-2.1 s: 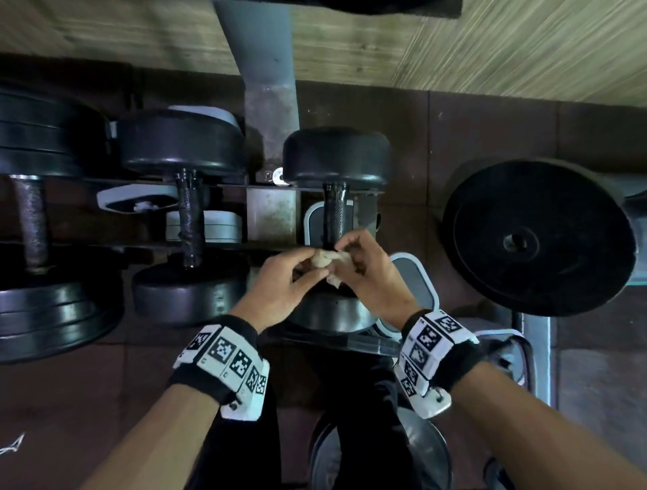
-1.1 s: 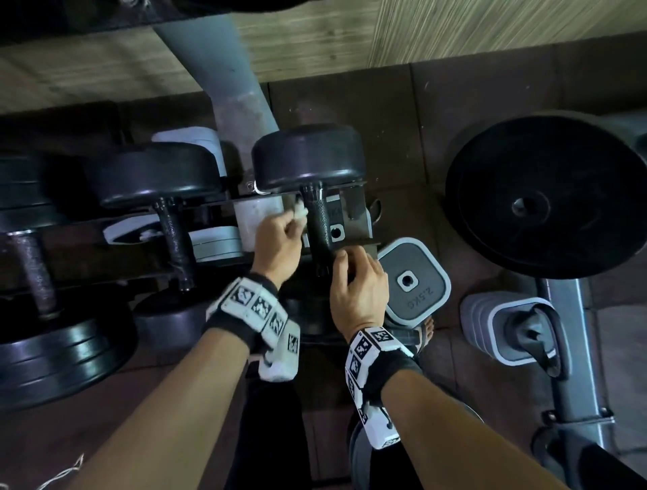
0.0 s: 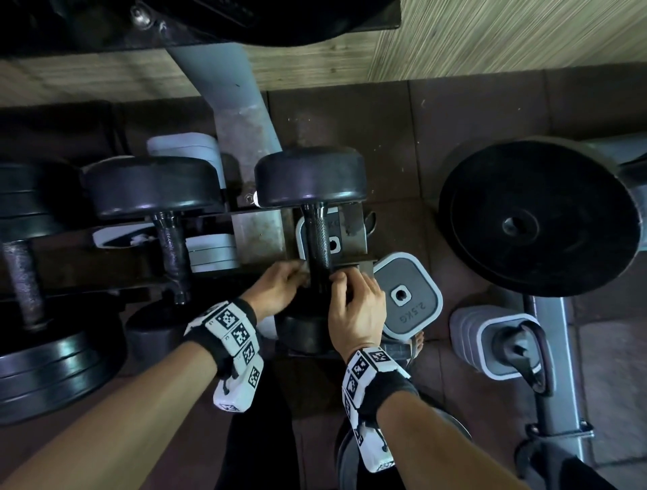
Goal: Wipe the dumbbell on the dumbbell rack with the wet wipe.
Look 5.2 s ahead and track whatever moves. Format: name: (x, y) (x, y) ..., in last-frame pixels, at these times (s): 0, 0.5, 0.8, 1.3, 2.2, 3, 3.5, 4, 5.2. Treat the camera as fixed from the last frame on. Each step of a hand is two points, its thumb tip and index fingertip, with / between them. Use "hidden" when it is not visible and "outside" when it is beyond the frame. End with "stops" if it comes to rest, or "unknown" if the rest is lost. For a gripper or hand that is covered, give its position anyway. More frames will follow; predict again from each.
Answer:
white wet wipe: (303, 269) (295, 235) (298, 238) (303, 269) (298, 220) (303, 261) (295, 292) hidden hidden
left hand: (306, 268)/(309, 282) (297, 240)/(304, 246) (298, 245)/(307, 247) (302, 270)/(306, 283) (298, 226)/(308, 229) (305, 257)/(318, 260) (287, 297)/(284, 277) unknown
right hand: (343, 275)/(335, 286) (343, 275)/(334, 287) (342, 275)/(334, 286) (342, 275)/(335, 287) (343, 275)/(335, 288) (342, 277)/(333, 288) (302, 296)/(307, 267) unknown

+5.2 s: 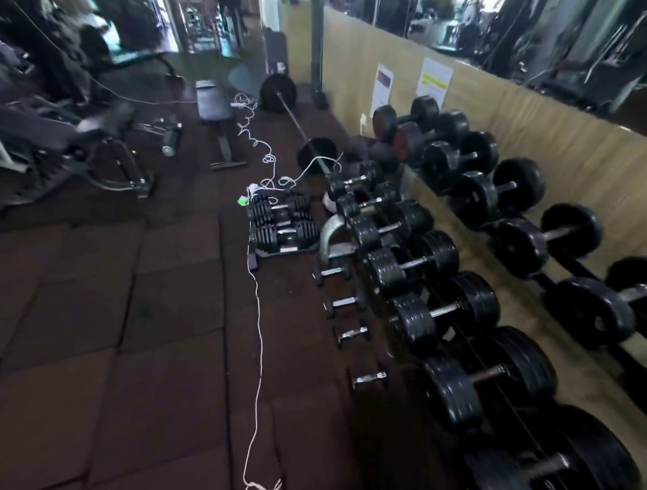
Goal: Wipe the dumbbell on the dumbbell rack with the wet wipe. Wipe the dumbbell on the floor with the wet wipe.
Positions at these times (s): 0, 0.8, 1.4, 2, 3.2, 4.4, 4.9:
white wet wipe: hidden hidden hidden (371, 383) (377, 372) (372, 369) (377, 375)

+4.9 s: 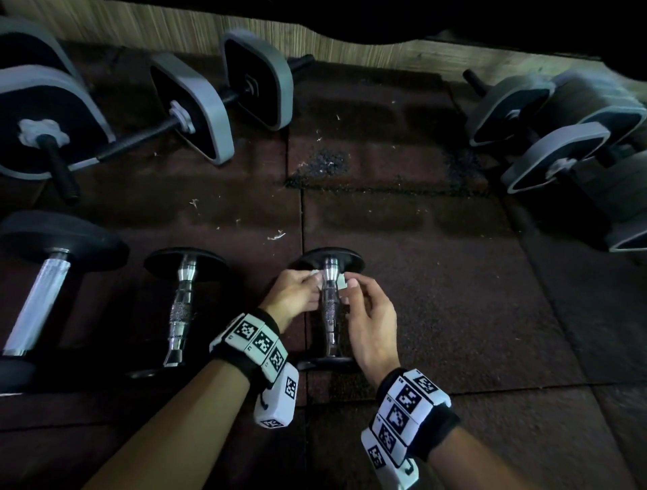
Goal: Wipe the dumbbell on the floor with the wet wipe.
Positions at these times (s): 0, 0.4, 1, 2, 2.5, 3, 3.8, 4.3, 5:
white wet wipe: (338, 281) (329, 275) (328, 282) (342, 285) (339, 295) (345, 293) (360, 323) (349, 339) (336, 331)
left hand: (319, 275)/(328, 280) (323, 267)/(333, 272) (314, 269)/(321, 260) (319, 262)/(323, 257) (324, 288)/(325, 287) (337, 289)/(333, 291) (316, 311)/(321, 319) (302, 320)/(319, 331) (334, 334)/(336, 330)
right hand: (355, 280)/(343, 275) (343, 283)/(343, 266) (337, 281)/(340, 277) (363, 277)/(357, 270) (351, 294)/(353, 299) (356, 284)/(359, 282) (356, 322)/(358, 322) (342, 349)/(351, 357) (335, 341)/(330, 334)

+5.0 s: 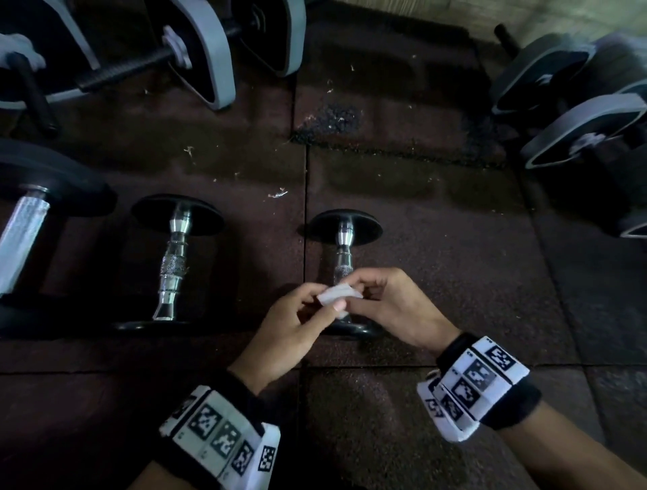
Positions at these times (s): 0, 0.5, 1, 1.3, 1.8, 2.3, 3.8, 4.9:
white wet wipe: (339, 295) (328, 305) (342, 302) (375, 258) (354, 285) (353, 254) (356, 230) (334, 300)
left hand: (336, 298)/(338, 295) (334, 307)/(340, 310) (344, 290)/(342, 290) (336, 278)/(323, 278) (315, 293)/(328, 294) (309, 294)/(326, 294) (297, 298)/(314, 300) (318, 291)/(314, 275)
right hand: (337, 306)/(332, 299) (355, 267)/(348, 264) (342, 296)/(331, 289) (372, 265)/(374, 267) (348, 285)/(341, 286) (346, 260)/(339, 257) (360, 235)/(360, 226) (325, 304)/(322, 311)

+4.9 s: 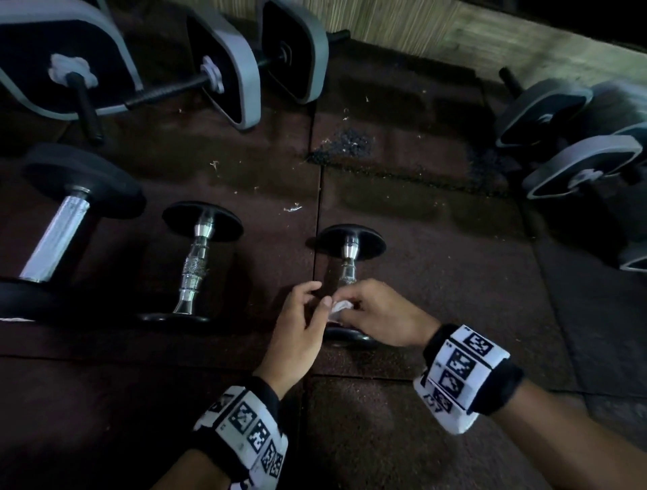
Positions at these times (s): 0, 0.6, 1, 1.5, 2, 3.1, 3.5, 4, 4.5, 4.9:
white wet wipe: (341, 308) (336, 250) (330, 290) (324, 314) (328, 297) (230, 300) (207, 302) (185, 300) (178, 295) (168, 289)
left hand: (327, 299)/(323, 284) (342, 251)/(337, 267) (336, 283)/(332, 302) (321, 311)/(322, 324) (334, 287)/(333, 303) (164, 290)/(173, 289) (146, 291)/(166, 295) (139, 292)/(162, 288) (163, 296)/(176, 293) (168, 288)/(165, 286)
right hand: (332, 311)/(329, 317) (361, 261)/(352, 259) (367, 259)/(350, 261) (368, 259)/(354, 258) (371, 261)/(356, 259) (232, 295)/(228, 299) (197, 311)/(191, 318) (182, 305)/(175, 302) (172, 297)/(163, 293) (207, 278)/(199, 278)

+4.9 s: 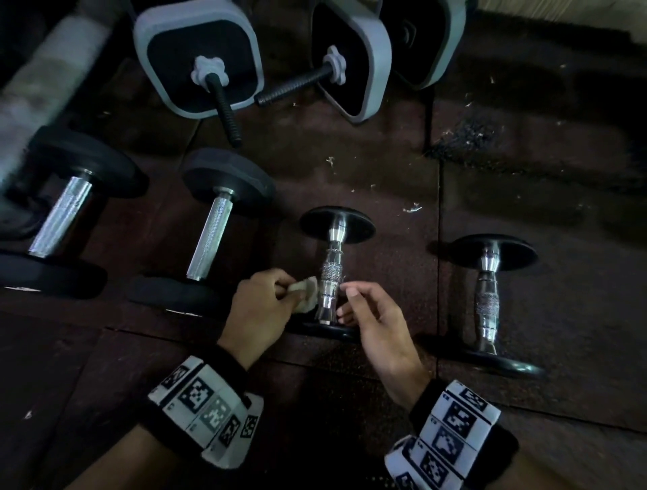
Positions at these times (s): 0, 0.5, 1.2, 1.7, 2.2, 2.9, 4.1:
white wet wipe: (304, 293) (310, 311) (310, 301) (359, 257) (352, 242) (334, 243) (345, 250)
left hand: (305, 292)/(301, 289) (319, 307)/(323, 312) (306, 301)/(320, 294) (320, 287)/(324, 276) (312, 286)/(324, 273) (313, 284)/(319, 269) (323, 236)/(325, 248)
right hand: (350, 288)/(339, 286) (343, 289)/(337, 286) (326, 303)/(329, 273) (362, 253)/(356, 257) (350, 243)/(345, 234) (338, 243)/(327, 239) (342, 266)/(334, 258)

